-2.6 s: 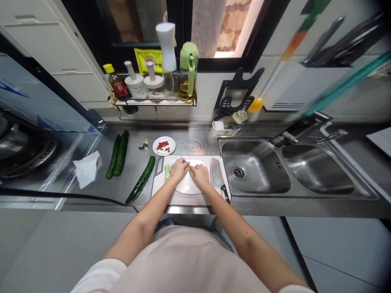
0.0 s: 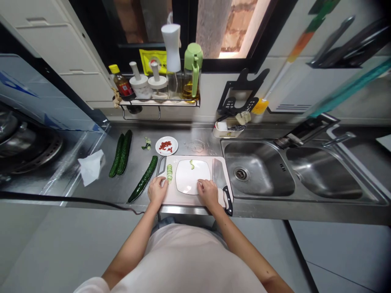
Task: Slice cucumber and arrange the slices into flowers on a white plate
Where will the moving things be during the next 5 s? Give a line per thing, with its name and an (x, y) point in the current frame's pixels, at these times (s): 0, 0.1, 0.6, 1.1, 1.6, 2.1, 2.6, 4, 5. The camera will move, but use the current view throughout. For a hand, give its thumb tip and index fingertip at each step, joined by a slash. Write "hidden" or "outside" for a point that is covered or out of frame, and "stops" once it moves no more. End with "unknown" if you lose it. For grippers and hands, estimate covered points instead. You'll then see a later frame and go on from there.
thin cucumber slice: hidden hidden (169, 181) (167, 180) (183, 174) (186, 176) (187, 177) (191, 167) (191, 164)
left hand: (166, 180)/(165, 178) (167, 181)/(165, 180) (169, 182)/(166, 181) (169, 180)/(167, 180) (183, 175)/(179, 171) (182, 171)/(186, 180) (186, 176)/(185, 179) (192, 164)/(191, 167) (192, 160)/(192, 162)
right hand: (199, 182)/(198, 181) (199, 183)/(197, 182) (199, 183)/(197, 182) (198, 183)/(196, 182) (188, 173)/(185, 171) (189, 173)/(188, 174) (190, 176)/(189, 178) (193, 167)/(193, 168) (193, 163)/(193, 164)

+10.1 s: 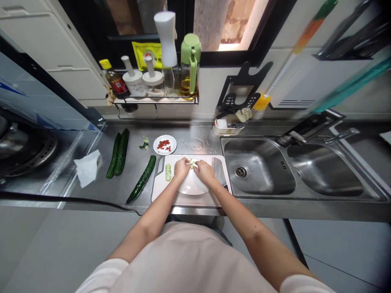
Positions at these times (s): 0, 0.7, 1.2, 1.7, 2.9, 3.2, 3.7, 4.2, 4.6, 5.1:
thin cucumber slice: hidden hidden hidden hidden (168, 178) (168, 177) (176, 176) (187, 177) (192, 177) (195, 176)
left hand: (188, 164)/(189, 163) (188, 164)/(188, 163) (184, 171)/(184, 169) (168, 181)/(168, 178) (168, 179)/(165, 179) (168, 179)/(166, 179) (176, 175)/(172, 174) (185, 176)/(183, 173) (192, 177)/(189, 174) (195, 170)/(197, 178)
right hand: (195, 166)/(195, 165) (196, 168)/(195, 165) (193, 175)/(192, 175) (197, 180)/(195, 181) (198, 184)/(196, 186) (198, 184)/(196, 186) (198, 184)/(195, 185) (195, 178)/(193, 175) (193, 176)/(192, 177) (198, 174)/(197, 176)

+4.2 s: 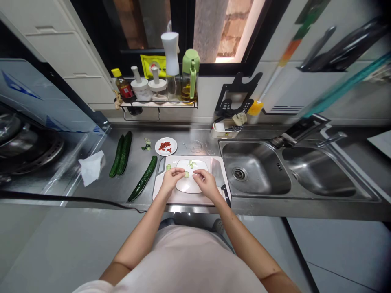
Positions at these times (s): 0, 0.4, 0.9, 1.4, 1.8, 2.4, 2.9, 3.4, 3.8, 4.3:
thin cucumber slice: (187, 174) (192, 174) (194, 174) (201, 174) (204, 174) stops
left hand: (186, 173)/(184, 171) (192, 174)/(189, 171) (194, 168)/(196, 176) (202, 172)/(199, 169) (204, 174)/(201, 169) stops
right hand: (194, 175)/(193, 173) (193, 173)/(192, 175) (198, 172)/(197, 173) (204, 173)/(202, 175) (206, 174)/(204, 175) (207, 174)/(205, 175) (206, 178)/(204, 176) stops

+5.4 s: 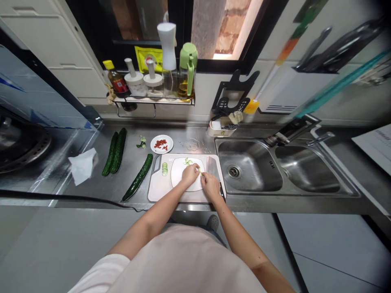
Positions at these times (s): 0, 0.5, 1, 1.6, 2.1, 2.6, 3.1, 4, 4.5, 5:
thin cucumber slice: hidden hidden hidden hidden hidden hidden (164, 174) (170, 169) (182, 170) (186, 172)
left hand: (198, 171)/(199, 169) (198, 171)/(199, 169) (198, 171)/(199, 169) (196, 171)/(198, 167) (183, 175)/(182, 172) (163, 175)/(160, 172) (165, 175)/(162, 173) (171, 169)/(167, 170) (181, 170)/(177, 170) (180, 166)/(187, 174)
right hand: (203, 177)/(202, 174) (203, 177)/(202, 174) (202, 177)/(202, 175) (206, 177)/(203, 174) (198, 182)/(194, 180) (197, 183)/(194, 181) (197, 184)/(194, 182) (197, 183)/(193, 181) (190, 171)/(189, 167) (189, 168)/(188, 171)

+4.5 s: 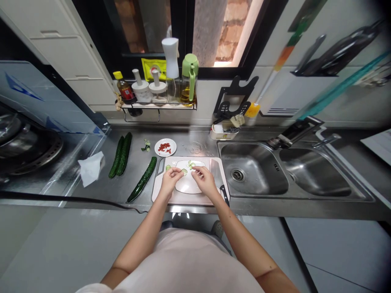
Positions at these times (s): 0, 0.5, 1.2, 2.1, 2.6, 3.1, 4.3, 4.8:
thin cucumber slice: (185, 172) (189, 173) (189, 173) (201, 172) stops
left hand: (184, 172)/(180, 171) (183, 168)/(190, 175) (189, 177)/(188, 170) (200, 172)/(198, 170) (201, 175)/(201, 173) stops
right hand: (193, 172)/(192, 169) (191, 169)/(191, 173) (191, 173)/(192, 176) (202, 171)/(202, 172) (203, 172)/(204, 173) (204, 171)/(205, 173) stops

